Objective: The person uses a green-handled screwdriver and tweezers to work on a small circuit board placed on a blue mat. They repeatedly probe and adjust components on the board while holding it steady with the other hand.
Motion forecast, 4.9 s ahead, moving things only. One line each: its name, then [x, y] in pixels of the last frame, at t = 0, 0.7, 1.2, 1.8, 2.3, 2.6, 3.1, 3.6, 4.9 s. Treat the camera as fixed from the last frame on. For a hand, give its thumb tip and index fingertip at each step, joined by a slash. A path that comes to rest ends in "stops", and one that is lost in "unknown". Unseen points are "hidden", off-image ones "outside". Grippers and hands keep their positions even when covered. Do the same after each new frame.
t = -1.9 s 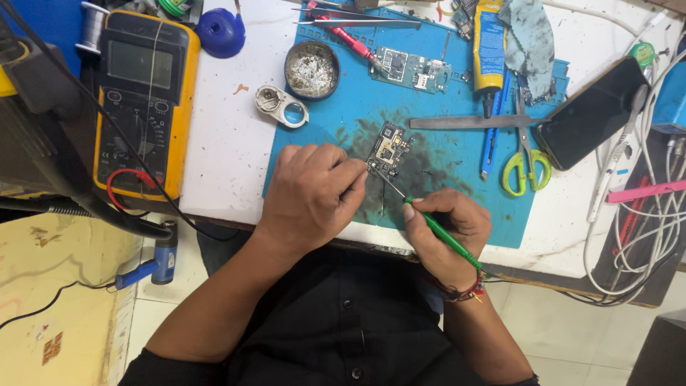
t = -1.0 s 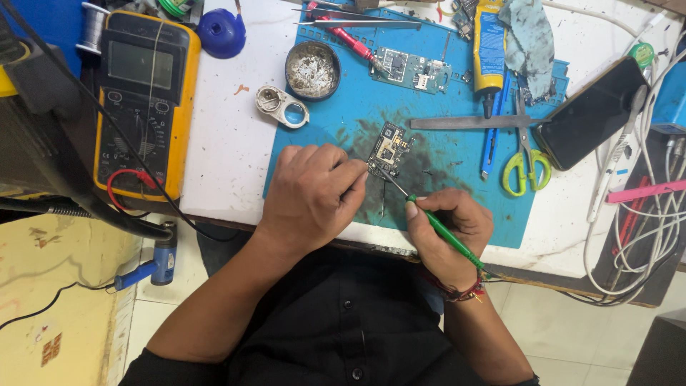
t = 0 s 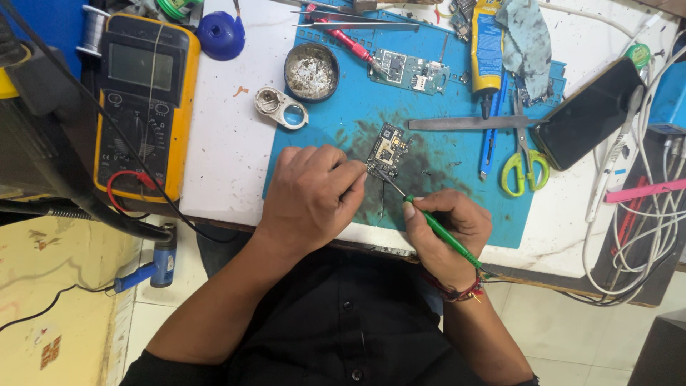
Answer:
green-handled soldering iron: [433, 224] [432, 222] [432, 221] [440, 224] [460, 209] [440, 219] stops
right hand: [410, 206]/[419, 205] [410, 206]/[419, 205] [410, 206]/[418, 203] [421, 202]/[427, 202] [437, 197]/[442, 188] [419, 203]/[425, 200] [415, 198]/[421, 195] stops

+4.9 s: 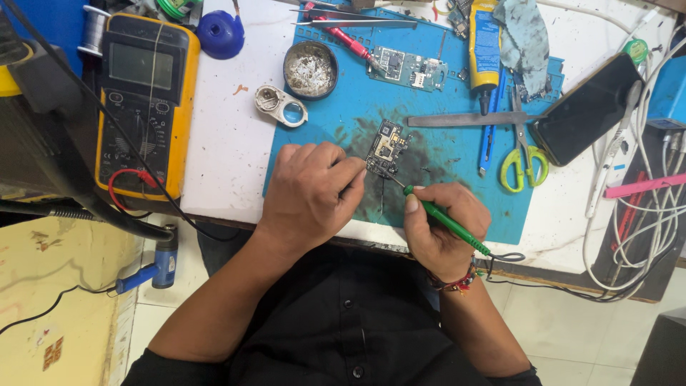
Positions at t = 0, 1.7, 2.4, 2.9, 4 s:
green-handled soldering iron: [435, 212] [435, 214] [471, 208] [477, 202] [427, 209]
left hand: [362, 176]/[359, 170] [361, 176]/[359, 169] [391, 186]/[363, 148] [371, 184]/[378, 146] [358, 168]/[363, 122]
right hand: [413, 194]/[421, 192] [412, 195]/[421, 195] [458, 191]/[465, 185] [464, 172]/[473, 168] [407, 190]/[418, 189]

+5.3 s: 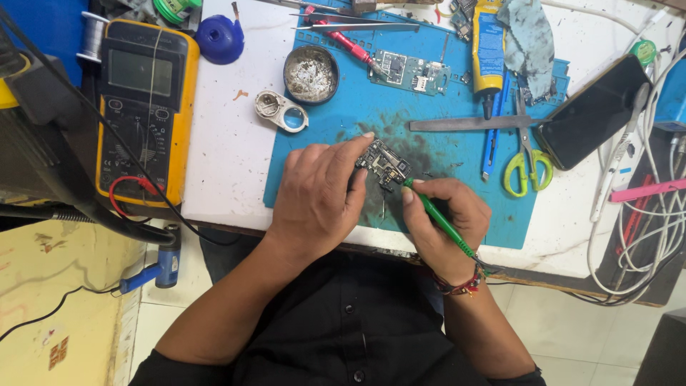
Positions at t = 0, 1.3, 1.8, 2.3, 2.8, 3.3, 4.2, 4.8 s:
green-handled soldering iron: [429, 207] [428, 209] [428, 209] [429, 208] [429, 208] [430, 207] [430, 207] [449, 204]
right hand: [409, 190]/[419, 186] [409, 190]/[418, 185] [409, 190]/[418, 186] [410, 190]/[419, 185] [410, 190]/[419, 187] [411, 190]/[420, 187] [409, 190]/[419, 185] [434, 184]/[443, 179]

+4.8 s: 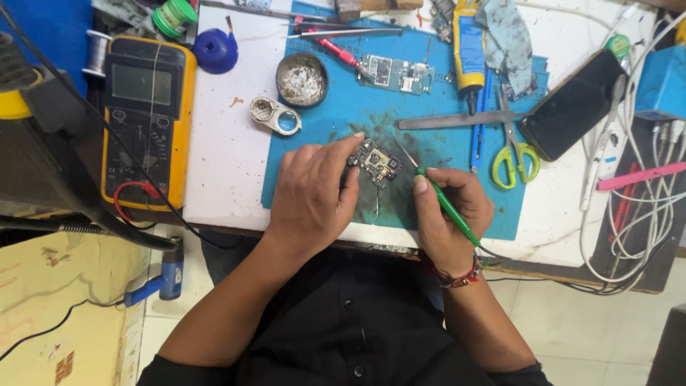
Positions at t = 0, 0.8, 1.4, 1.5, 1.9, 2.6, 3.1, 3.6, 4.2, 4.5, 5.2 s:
green-handled soldering iron: [439, 196] [466, 200] [450, 214] [451, 214] [442, 217] [425, 225] stops
left hand: [355, 173]/[360, 134] [364, 183]/[356, 138] [364, 193]/[374, 141] [353, 190]/[376, 144] [368, 186]/[365, 142] [366, 181]/[364, 139] stops
right hand: [424, 179]/[433, 173] [449, 180]/[455, 177] [435, 197]/[446, 189] [435, 197]/[445, 190] [425, 200]/[435, 194] [407, 207]/[419, 206] stops

